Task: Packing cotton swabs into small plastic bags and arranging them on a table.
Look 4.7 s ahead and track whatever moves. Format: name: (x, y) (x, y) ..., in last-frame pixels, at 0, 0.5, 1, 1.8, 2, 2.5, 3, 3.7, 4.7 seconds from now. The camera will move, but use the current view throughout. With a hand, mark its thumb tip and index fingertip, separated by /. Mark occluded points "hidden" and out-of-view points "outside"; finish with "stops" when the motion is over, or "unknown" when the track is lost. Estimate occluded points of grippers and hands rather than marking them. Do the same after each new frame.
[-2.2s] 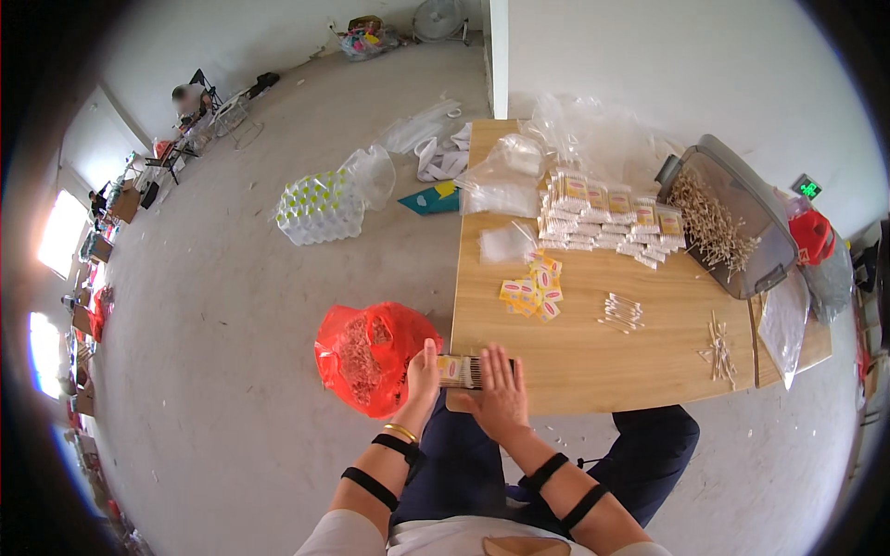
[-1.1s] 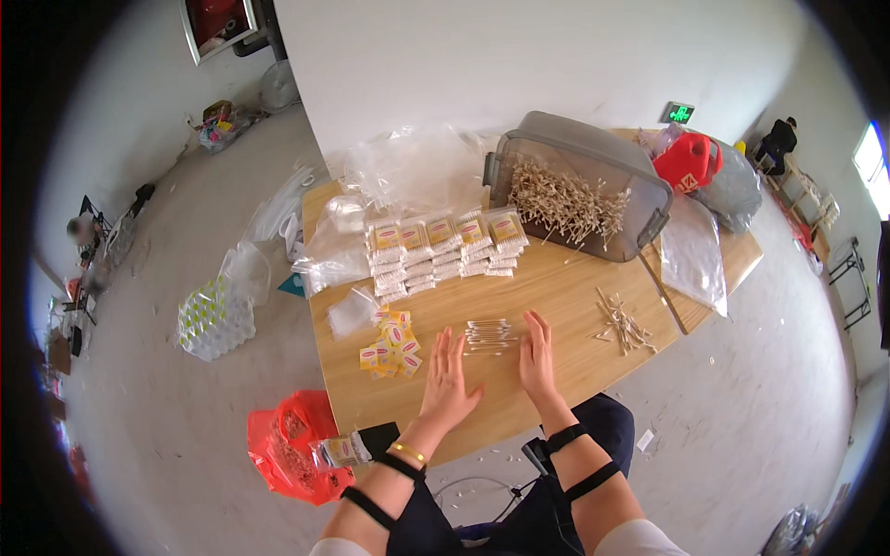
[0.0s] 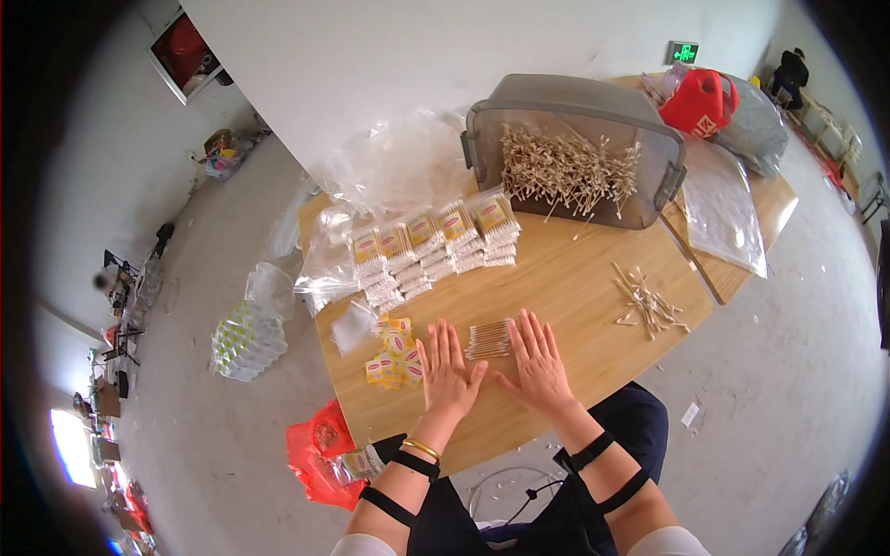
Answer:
small labeled bag of cotton swabs: (355, 464) (355, 464) (355, 464) (382, 453) (376, 455) (374, 456) (379, 453) (341, 467) outside
small bunch of cotton swabs: (488, 339) (486, 337) (486, 343) (400, 447) (389, 452) hidden hidden hidden hidden
left hand: (489, 361)/(447, 325) (501, 355)/(466, 317) (472, 360)/(444, 325) (358, 433)/(380, 446) (349, 435)/(373, 448) (353, 434)/(370, 445) (372, 446)/(373, 445) (350, 456)/(354, 453) (389, 553)/(381, 533)
right hand: (499, 367)/(513, 320) (485, 360)/(499, 317) (480, 365)/(496, 316) (414, 462)/(406, 421) (393, 475)/(388, 431) (393, 474)/(390, 427) (409, 455)/(400, 427) (369, 467)/(371, 459) (388, 555)/(384, 551)

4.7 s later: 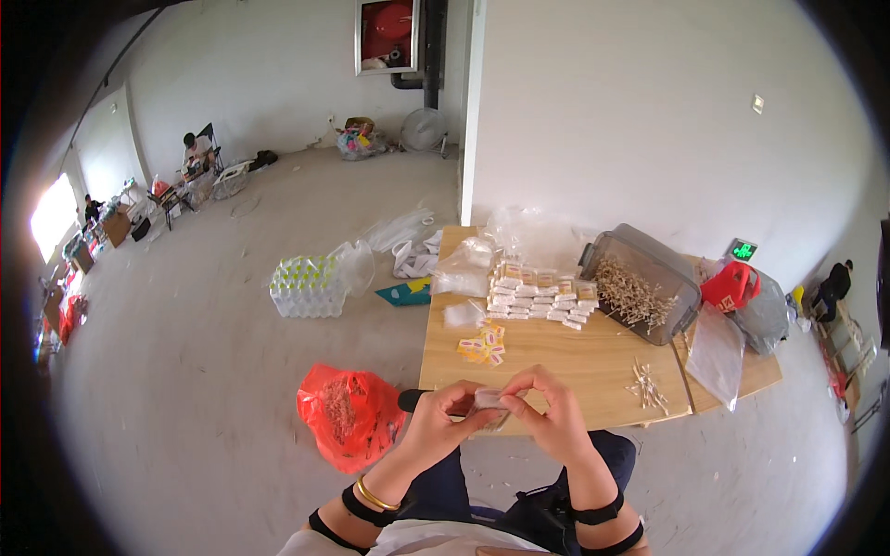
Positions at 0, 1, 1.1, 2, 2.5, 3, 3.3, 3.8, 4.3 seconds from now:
small labeled bag of cotton swabs: (489, 404) (518, 421) (515, 421) (515, 411) (506, 407) (558, 279) (547, 276) stops
left hand: (494, 410)/(492, 397) (507, 410)/(507, 401) (503, 408)/(501, 402) (510, 409)/(496, 408) (496, 390)/(487, 395) (466, 369)/(463, 371) (460, 339)/(455, 326) (452, 328)/(448, 327) (448, 342)/(445, 339)
right hand: (504, 402)/(507, 395) (527, 406)/(529, 402) (523, 406)/(526, 402) (512, 411)/(524, 417) (507, 417)/(514, 410) (559, 289)/(567, 291) (556, 303)/(564, 305) (512, 371)/(515, 371) (504, 389)/(506, 392)

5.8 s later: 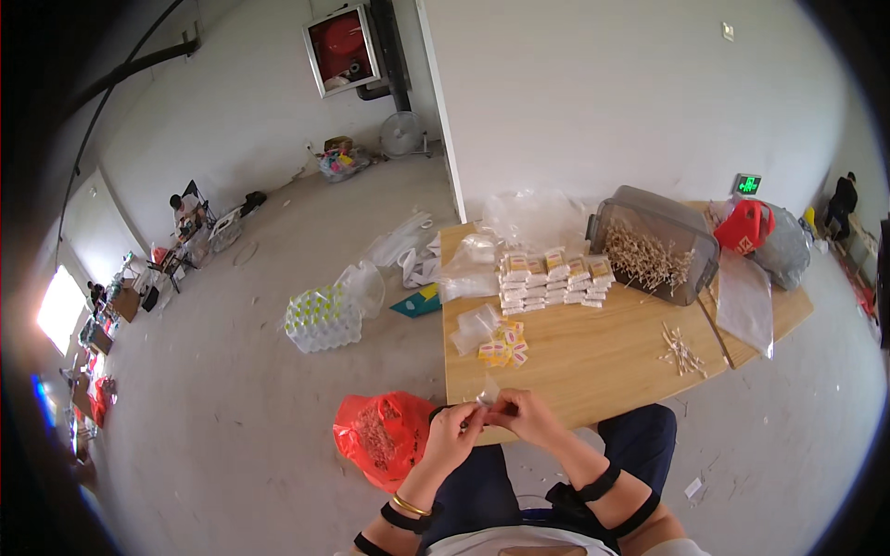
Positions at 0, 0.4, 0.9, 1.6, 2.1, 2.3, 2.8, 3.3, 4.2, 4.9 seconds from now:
small clear plastic bag: (487, 398) (478, 412) (458, 428) (427, 420) (449, 413) stops
pile of yellow labels: (503, 346) (503, 346) (503, 346) (503, 346) (503, 346) (503, 346) (503, 346) (505, 346) (522, 353) (521, 351)
left hand: (486, 413)/(482, 418) (501, 429)/(477, 382) (475, 443)/(461, 406) (441, 440)/(435, 409) (481, 409)/(465, 370) (482, 368)/(464, 331) (471, 349)/(471, 311) (489, 367)/(476, 339) (525, 371)/(513, 339) (568, 404)/(565, 376)
right hand: (485, 419)/(494, 416) (486, 416)/(497, 419) (483, 430)/(488, 434) (513, 423)/(512, 431) (536, 406)/(535, 408) (567, 388)/(569, 386) (573, 385)/(575, 382) (530, 362)/(529, 346) (556, 353)/(557, 336) (659, 282)/(675, 258)

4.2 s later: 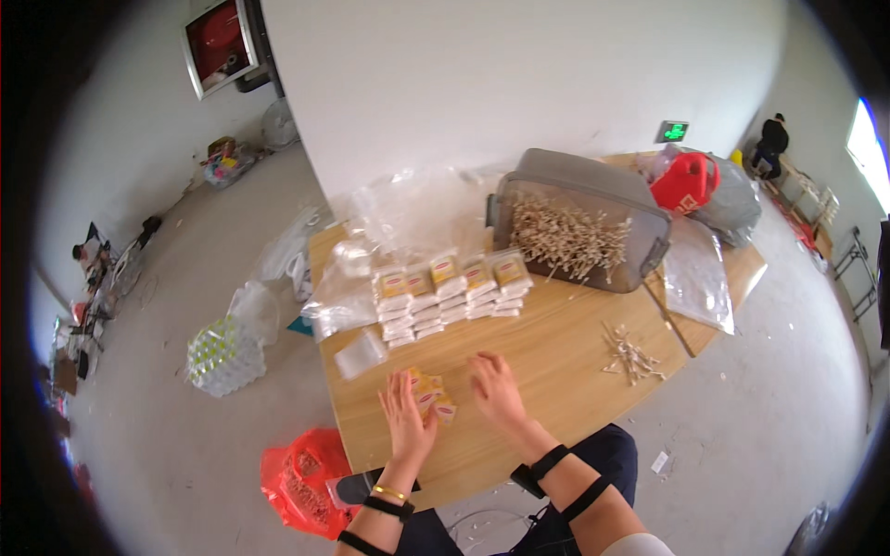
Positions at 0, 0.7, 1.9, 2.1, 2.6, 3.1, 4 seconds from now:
handful of cotton swabs: hidden hidden (582, 299) (543, 361) (525, 378) (517, 379) (510, 370)
left hand: (437, 409)/(413, 375) (498, 439)/(487, 408) (502, 433)/(491, 403) (506, 431)/(489, 394) (516, 428)/(480, 378) (511, 408)/(494, 353) (486, 403)/(468, 373)
right hand: (471, 381)/(468, 359) (589, 261)/(606, 229) (591, 312)/(596, 294) (548, 374)/(549, 354) (552, 411)/(564, 381) (530, 404)/(538, 347) (532, 389)/(527, 361)

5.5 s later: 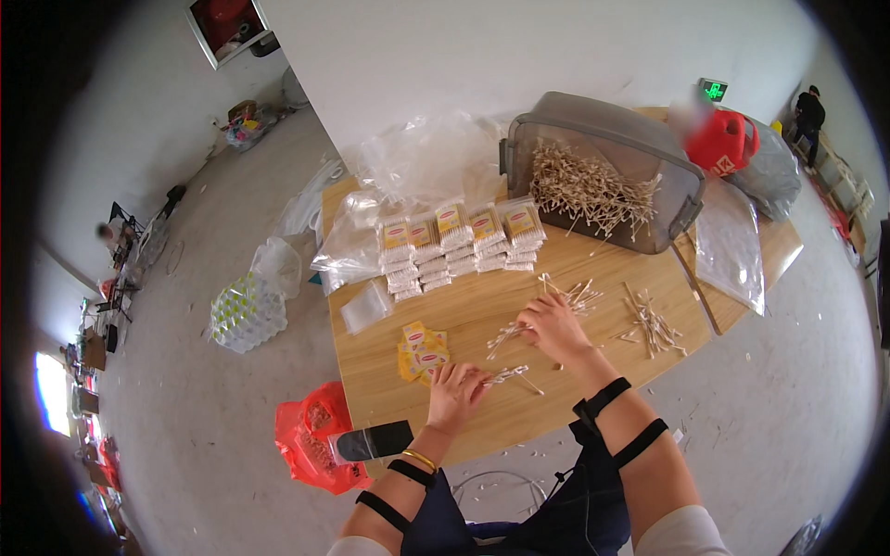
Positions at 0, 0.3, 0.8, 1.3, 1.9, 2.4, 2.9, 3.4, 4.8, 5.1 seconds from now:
handful of cotton swabs: (523, 338) (503, 352) (514, 353) (519, 353) (513, 346) (522, 338) (527, 336) (516, 349) (510, 345) (524, 343)
left hand: (488, 389)/(487, 379) (493, 377)/(473, 332) (498, 377)/(498, 338) (499, 379)/(503, 342) (494, 382)/(473, 329) (506, 367)/(496, 326) (508, 366)/(506, 335) (509, 373)/(503, 337) (519, 380)/(486, 323) (524, 372)/(503, 314)
right hand: (525, 332)/(524, 325) (511, 354)/(503, 344) (537, 349)/(524, 333) (540, 321)/(530, 313) (543, 385)/(549, 349) (552, 335)/(543, 305) (562, 312)/(562, 312) (519, 330)/(518, 328) (512, 328)/(508, 314) (572, 344)/(570, 311)

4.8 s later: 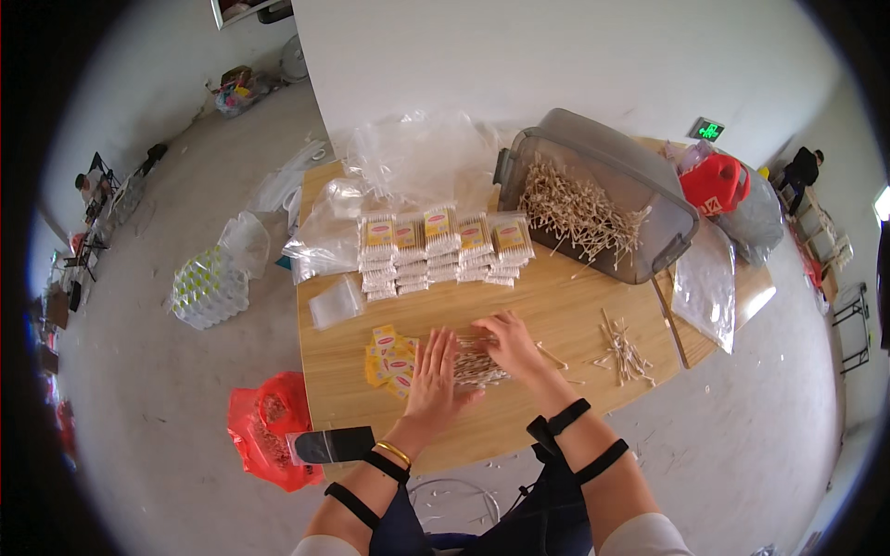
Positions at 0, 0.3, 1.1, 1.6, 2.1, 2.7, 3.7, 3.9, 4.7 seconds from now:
handful of cotton swabs: (477, 360) (492, 359) (487, 361) (477, 365) (477, 365) (478, 367) (468, 366) (469, 367) (470, 344)
left hand: (482, 395)/(454, 335) (488, 387)/(473, 327) (483, 376)/(485, 342) (458, 411)/(438, 351) (461, 422)/(430, 371) (470, 399)/(435, 345) (476, 391)/(450, 335) (466, 385)/(442, 339) (498, 389)/(477, 335)
right hand: (479, 342)/(477, 327) (539, 364)/(540, 330) (555, 342)/(557, 339) (548, 349)/(549, 336) (574, 384)/(581, 370) (509, 361)/(511, 351) (468, 325)/(463, 311) (471, 331)/(467, 327) (528, 365)/(535, 349)

